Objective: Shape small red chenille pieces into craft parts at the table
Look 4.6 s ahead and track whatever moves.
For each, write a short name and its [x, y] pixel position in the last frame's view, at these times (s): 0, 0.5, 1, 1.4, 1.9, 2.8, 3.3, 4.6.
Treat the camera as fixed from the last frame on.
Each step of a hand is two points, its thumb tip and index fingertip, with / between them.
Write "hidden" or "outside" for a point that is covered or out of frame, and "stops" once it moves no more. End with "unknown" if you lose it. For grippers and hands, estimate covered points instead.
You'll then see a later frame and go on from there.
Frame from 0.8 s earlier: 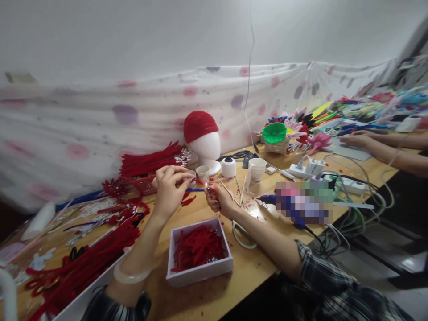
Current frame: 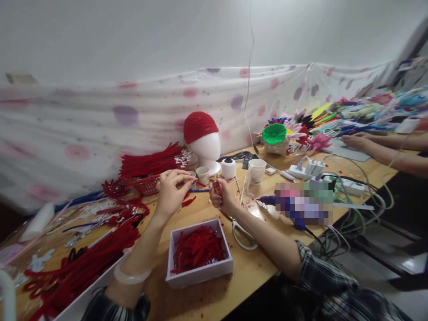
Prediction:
red lighter: [217, 187] [216, 187] [220, 184] [220, 184] [212, 189] [209, 196] [213, 189] [214, 192]
left hand: [193, 180]/[195, 180] [192, 176]/[191, 177] [207, 187]/[206, 190] [205, 190]/[204, 186] [200, 182]/[198, 183] [200, 181]/[197, 180] [198, 179]/[195, 179] [190, 196]/[193, 190]
right hand: [214, 179]/[212, 189] [212, 179]/[209, 191] [208, 185]/[206, 188] [205, 187]/[206, 190] [204, 188]/[202, 193] [206, 190]/[199, 196] [211, 183]/[206, 192] [212, 182]/[208, 192]

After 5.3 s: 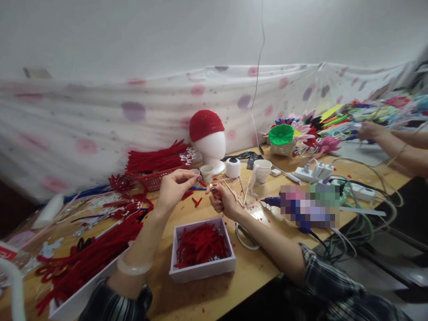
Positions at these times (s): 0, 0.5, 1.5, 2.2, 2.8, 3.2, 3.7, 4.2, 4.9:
red lighter: [214, 191] [213, 195] [223, 184] [217, 193] [214, 193] [213, 195] [219, 189] [214, 194] [218, 189]
short red chenille piece: [202, 183] [204, 184] [212, 183] [206, 188] [201, 181] [203, 182] [199, 187] [201, 184] [194, 210]
left hand: [200, 178]/[197, 177] [203, 179]/[199, 179] [208, 189]/[210, 195] [207, 186]/[204, 183] [203, 179]/[203, 179] [205, 181]/[205, 179] [202, 185]/[202, 186] [204, 182]/[205, 182] [199, 211]/[198, 214]
right hand: [212, 187]/[208, 194] [211, 187]/[204, 194] [210, 188]/[214, 190] [215, 182]/[211, 198] [212, 188]/[211, 196] [211, 188]/[209, 197] [218, 179]/[215, 191] [210, 189]/[208, 196] [217, 179]/[212, 191]

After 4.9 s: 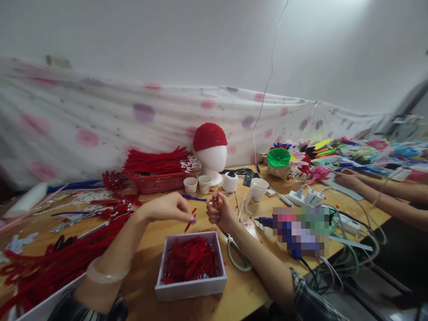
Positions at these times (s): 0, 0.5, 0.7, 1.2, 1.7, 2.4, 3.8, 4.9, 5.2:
red lighter: [215, 202] [217, 203] [218, 199] [215, 202] [224, 194] [218, 198] [214, 204] [211, 207] [211, 207]
short red chenille piece: [188, 211] [188, 211] [190, 214] [198, 203] [194, 210] [199, 196] [201, 200] [203, 194] [203, 194]
short red chenille piece: [192, 212] [192, 212] [192, 212] [197, 207] [198, 218] stops
left hand: [196, 222]/[193, 225] [188, 205]/[191, 206] [192, 214]/[192, 216] [197, 205]/[198, 204] [201, 210]/[199, 206] [201, 194]/[203, 196] [201, 193]/[200, 192] [202, 187]/[200, 186] [202, 187]/[200, 186]
right hand: [216, 191]/[209, 203] [216, 189]/[214, 206] [220, 188]/[216, 203] [202, 202]/[204, 204] [212, 198]/[218, 201] [207, 199]/[210, 204] [201, 205]/[202, 209] [210, 200]/[207, 207] [209, 200]/[206, 208]

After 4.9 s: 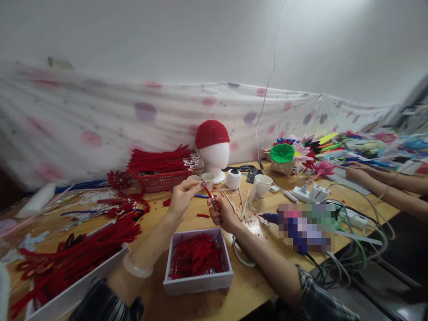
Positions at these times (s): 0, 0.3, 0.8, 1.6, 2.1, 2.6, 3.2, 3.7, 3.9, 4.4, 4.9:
red lighter: [215, 204] [215, 204] [221, 199] [223, 196] [219, 198] [217, 202] [215, 204] [216, 204] [225, 195] [216, 203] [214, 203]
left hand: [205, 184]/[204, 183] [206, 184]/[204, 184] [201, 181]/[201, 181] [211, 193]/[210, 192] [211, 193]/[207, 193] [208, 186]/[204, 187] [209, 188]/[206, 187] [208, 186]/[205, 186] [209, 186]/[205, 186] [198, 207]/[194, 211] [198, 212]/[196, 209]
right hand: [214, 197]/[211, 205] [213, 197]/[210, 205] [220, 189]/[214, 201] [210, 196]/[212, 200] [206, 200]/[210, 206] [214, 195]/[216, 209] [212, 196]/[214, 210] [215, 191]/[215, 208] [227, 185]/[223, 199] [207, 212]/[208, 213] [205, 211]/[211, 214]

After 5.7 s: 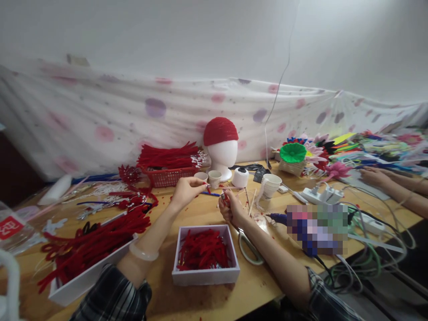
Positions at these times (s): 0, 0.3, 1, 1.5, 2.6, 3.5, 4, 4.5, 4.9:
red lighter: [226, 199] [224, 195] [226, 198] [223, 202] [234, 191] [223, 200] [222, 201] [229, 196] [230, 193]
short red chenille piece: [208, 188] [216, 191] [211, 186] [217, 190] [225, 189] [216, 184] [217, 187] [214, 185] hidden
left hand: [212, 186]/[208, 186] [216, 186]/[213, 185] [209, 178]/[209, 181] [210, 182]/[212, 184] [219, 195]/[222, 198] [217, 186]/[214, 183] [218, 186]/[214, 185] [215, 184]/[212, 183] [193, 208]/[194, 210]
right hand: [223, 190]/[224, 205] [222, 189]/[218, 198] [225, 187]/[226, 206] [219, 194]/[223, 208] [223, 193]/[227, 200] [221, 192]/[222, 205] [220, 193]/[220, 205] [228, 186]/[226, 200] [230, 184]/[227, 197]

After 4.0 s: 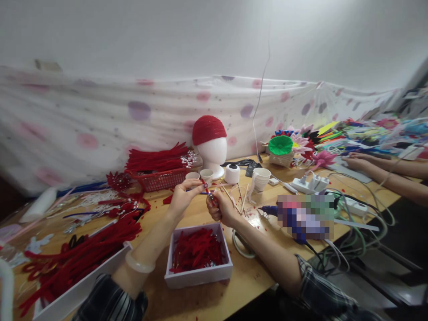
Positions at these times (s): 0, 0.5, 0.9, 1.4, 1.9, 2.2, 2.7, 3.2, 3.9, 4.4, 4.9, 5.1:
red lighter: [213, 199] [219, 193] [221, 191] [221, 190] [218, 192] [216, 193] [218, 195] [213, 198] [214, 198] [223, 188] [223, 189] [220, 191]
bunch of short red chenille pieces: [167, 200] [167, 200] [167, 200] [186, 199] [193, 211] stops
short red chenille piece: hidden hidden hidden hidden [187, 196] [195, 194] [198, 182] [204, 187] [205, 189] [210, 185] [210, 188] [205, 197]
left hand: [207, 185]/[203, 184] [204, 183]/[202, 182] [183, 209]/[185, 210] [182, 201]/[187, 198] [190, 192]/[191, 190] [198, 189]/[196, 188] [197, 181]/[197, 181] [199, 182]/[200, 183] [200, 183]/[200, 186] [206, 191]/[212, 193] [210, 189]/[207, 186] [210, 195]/[207, 192]
right hand: [210, 191]/[212, 203] [218, 183]/[217, 197] [220, 181]/[218, 195] [220, 181]/[218, 194] [218, 184]/[216, 196] [203, 195]/[203, 197] [216, 184]/[212, 200] [211, 191]/[213, 204] [211, 191]/[214, 203] [212, 191]/[216, 196] [210, 191]/[210, 194] [206, 195]/[206, 199]

